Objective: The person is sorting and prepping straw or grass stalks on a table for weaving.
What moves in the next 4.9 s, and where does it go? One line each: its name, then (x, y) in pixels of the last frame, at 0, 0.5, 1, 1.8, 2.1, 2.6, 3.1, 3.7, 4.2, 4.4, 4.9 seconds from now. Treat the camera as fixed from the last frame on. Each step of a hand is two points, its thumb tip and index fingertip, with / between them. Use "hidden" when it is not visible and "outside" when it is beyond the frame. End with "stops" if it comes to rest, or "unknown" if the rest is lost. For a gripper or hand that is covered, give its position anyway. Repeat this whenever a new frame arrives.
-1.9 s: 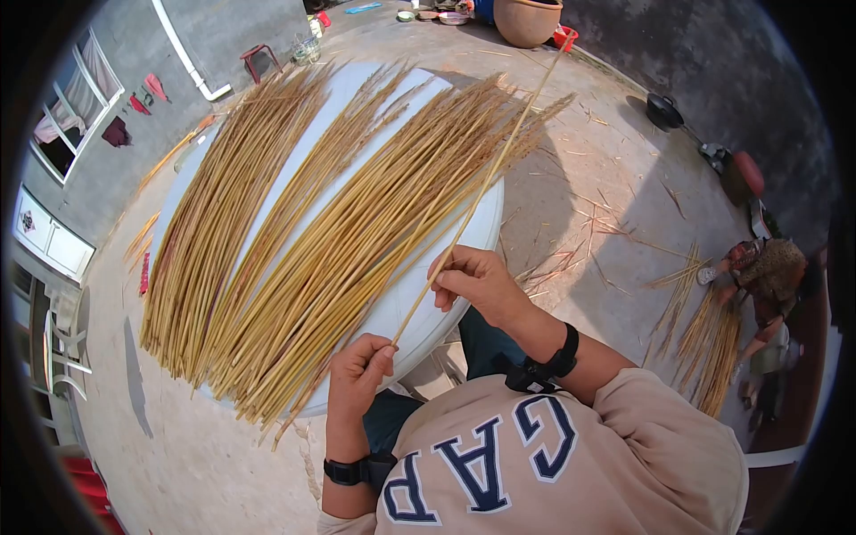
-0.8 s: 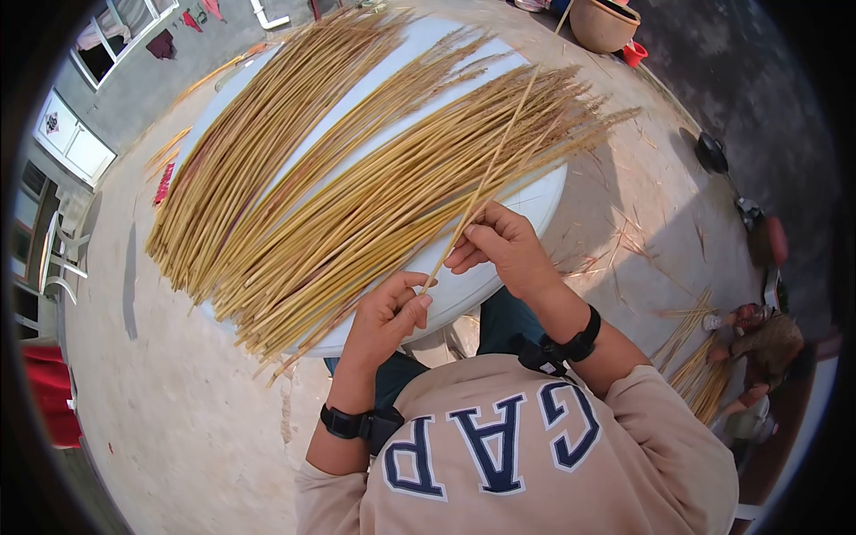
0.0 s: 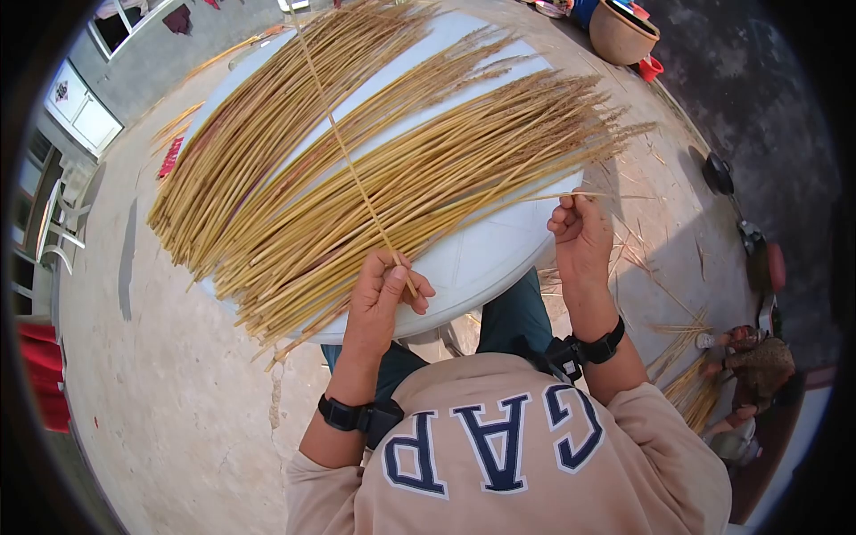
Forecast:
long golden straw stalk: (345, 154) (496, 145) (502, 138) (302, 166) (295, 220) (221, 262) (347, 112) hidden hidden hidden hidden
left hand: (397, 265)/(405, 265) (428, 289)/(433, 277) (429, 286)/(426, 285) (409, 281)/(403, 273) (379, 268)/(385, 272) (250, 276)/(270, 284) (267, 260)/(259, 257) (278, 230)/(272, 195) (279, 236)/(278, 230) (270, 213)/(267, 206) (257, 193)/(256, 187)
right hand: (572, 199)/(560, 201) (446, 265)/(434, 259) (438, 270)/(433, 269) (454, 332)/(450, 330) (461, 323)/(451, 329) (633, 182)/(612, 174) (532, 189)/(524, 190) (521, 196)/(516, 193) stops

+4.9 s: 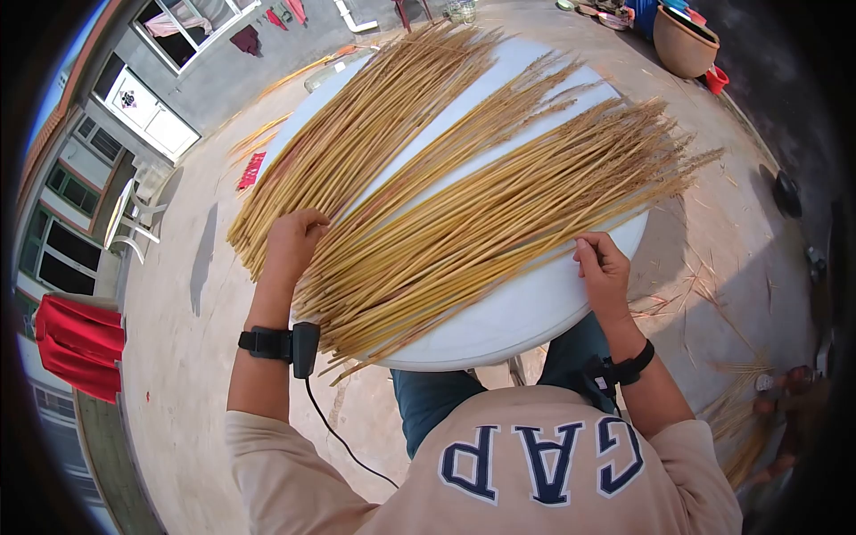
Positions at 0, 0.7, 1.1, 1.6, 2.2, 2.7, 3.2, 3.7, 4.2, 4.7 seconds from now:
long golden straw stalk: hidden hidden hidden hidden hidden hidden hidden (556, 275) (525, 194) (289, 247)
large bunch of tasseled straw stalks: (465, 221) (477, 208) (478, 203) (477, 204) (476, 199) (476, 207) stops
thin brown husk strip: hidden hidden hidden hidden hidden hidden hidden hidden (503, 310) (704, 184)
left hand: (328, 232)/(327, 226) (422, 298)/(395, 225) (396, 263)/(401, 227) (405, 268)/(393, 217) (427, 289)/(424, 244) (439, 289)/(438, 284) (438, 289)/(438, 284) (481, 306)/(480, 300) (444, 299)/(442, 294) (333, 278)/(346, 272)
right hand: (576, 245)/(572, 242) (576, 246)/(572, 244) (575, 244)/(572, 242) (572, 246)/(571, 225) (570, 246)/(570, 229) (570, 247)/(569, 235) (570, 248)/(570, 238) (504, 305)/(494, 297) (533, 302)/(526, 306) (691, 237)/(678, 238)

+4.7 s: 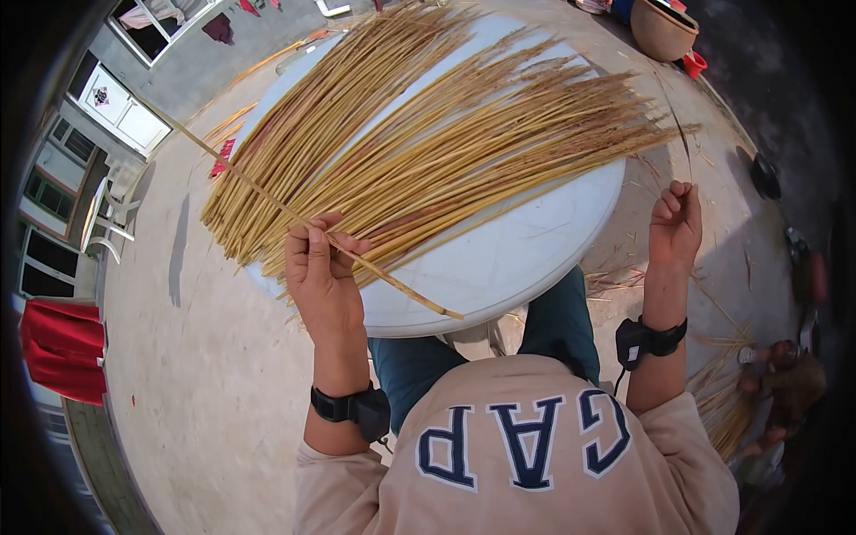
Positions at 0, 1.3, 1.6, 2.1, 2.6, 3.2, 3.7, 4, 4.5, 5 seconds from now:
long golden straw stalk: (267, 197) (596, 165) (610, 164) (613, 186) (623, 179) (513, 125) (615, 163) (616, 166) (559, 146) (533, 136)
reddish-brown husk strip: hidden hidden hidden hidden hidden hidden hidden hidden (526, 243) (519, 271)
left hand: (312, 228)/(326, 222) (497, 281)/(490, 279) (494, 272)/(493, 274) (490, 274)/(478, 264) (482, 277)/(475, 281) (441, 247)/(452, 255) (471, 268)/(475, 278) (471, 271)/(474, 280) (453, 266)/(460, 280) (446, 262)/(456, 276)
right hand: (673, 192)/(660, 192) (513, 247)/(507, 246) (517, 250)/(509, 246) (523, 248)/(513, 244) (520, 255)/(511, 254) (525, 260)/(520, 264) (530, 233)/(521, 233) (530, 236)/(520, 239) (521, 247)/(512, 249) (515, 276)/(511, 265)

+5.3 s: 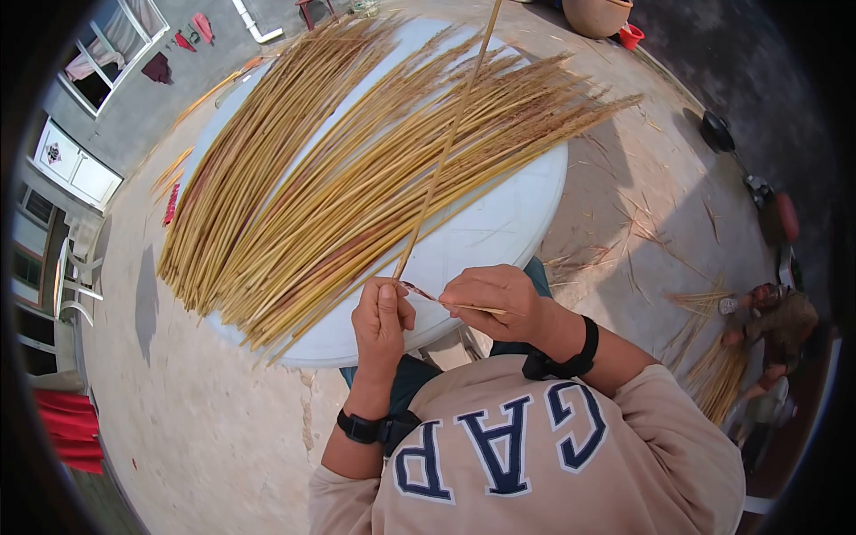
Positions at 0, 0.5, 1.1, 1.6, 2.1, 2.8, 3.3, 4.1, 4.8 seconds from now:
long golden straw stalk: (452, 134) (394, 132) (485, 129) (513, 131) (446, 124) (407, 133) (460, 135) (506, 142) (479, 136)
reddish-brown husk strip: (452, 304) (483, 268) hidden hidden hidden hidden hidden hidden hidden
short reddish husk strip: hidden hidden hidden hidden (430, 254) (472, 256) hidden hidden hidden
left hand: (386, 285)/(401, 296) (365, 277)/(387, 288) (391, 286)/(406, 301) (405, 285)/(410, 288) (392, 283)/(403, 294) (377, 278)/(398, 292) (395, 285)/(412, 299) (416, 289)/(414, 295) (411, 284)/(412, 292)
right hand: (456, 301)/(450, 292) (499, 274)/(488, 261) (441, 245)/(432, 247) (437, 251)/(429, 251) (434, 255)/(424, 257) (485, 249)/(476, 241) (472, 220)/(462, 226) (435, 263)/(421, 265) (430, 258)/(429, 264)

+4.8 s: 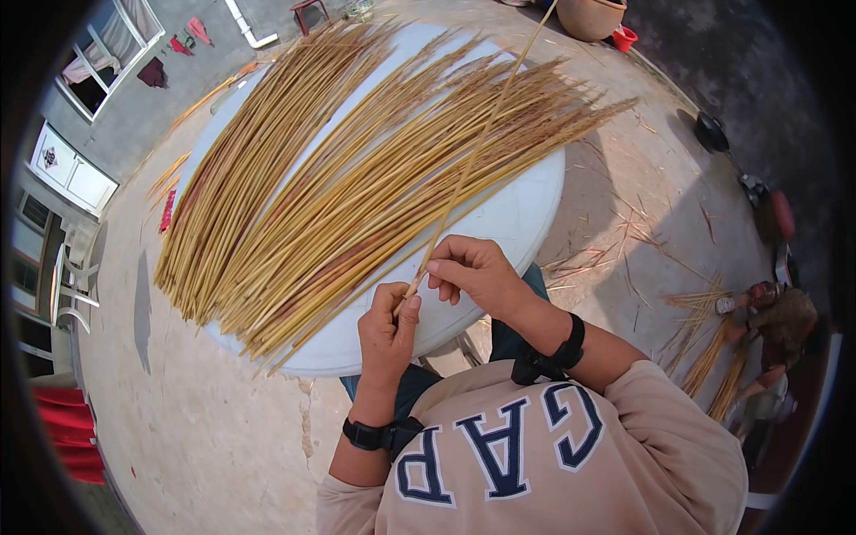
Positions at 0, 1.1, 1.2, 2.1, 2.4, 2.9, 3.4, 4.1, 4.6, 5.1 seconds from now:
long golden straw stalk: (479, 144) (400, 142) (416, 142) (494, 145) (490, 144) (464, 148) (449, 149) (479, 148) (451, 150) (437, 156)
left hand: (412, 293)/(413, 301) (379, 292)/(397, 300) (379, 291)/(396, 297) (411, 297)/(411, 298) (405, 296)/(407, 299) (399, 296)/(406, 304) (386, 299)/(393, 303) (411, 302)/(413, 304) (429, 295)/(427, 297) (440, 297)/(440, 298)
right hand: (431, 267)/(430, 273) (441, 343)/(439, 342) (446, 353)/(444, 353) (424, 286)/(417, 279) (422, 286)/(416, 283) (419, 286)/(408, 280) (411, 296)/(406, 297) (432, 246)/(421, 249) (436, 247)/(429, 259) (439, 249)/(437, 264)

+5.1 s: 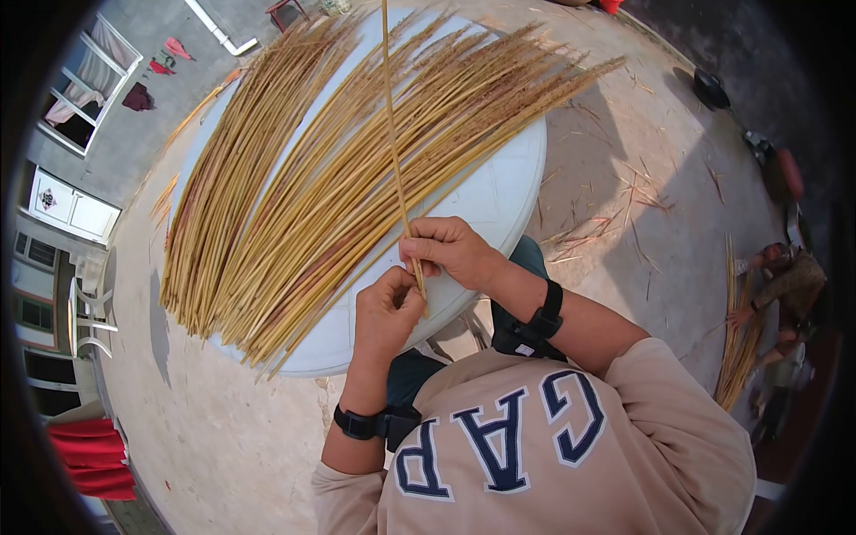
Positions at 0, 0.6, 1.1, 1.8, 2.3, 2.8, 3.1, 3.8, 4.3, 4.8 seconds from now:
long golden straw stalk: (395, 147) (419, 149) (402, 151) (411, 146) (427, 146) (415, 150) (414, 150) (444, 145) (432, 140) (435, 138)
left hand: (417, 291)/(418, 292) (399, 302)/(402, 306) (415, 294)/(419, 299) (411, 294)/(414, 300) (392, 304)/(396, 307) (420, 291)/(419, 295) (414, 291)/(417, 296) (398, 284)/(402, 289) (417, 315)/(417, 307) (410, 308)/(416, 314)
right hand: (406, 244)/(406, 260) (419, 225)/(408, 247) (407, 246)/(400, 254) (412, 244)/(405, 256) (425, 218)/(410, 230) (413, 238)/(405, 241) (412, 237)/(407, 241) (424, 222)/(415, 229) (418, 227)/(410, 230) (399, 260)/(398, 272)

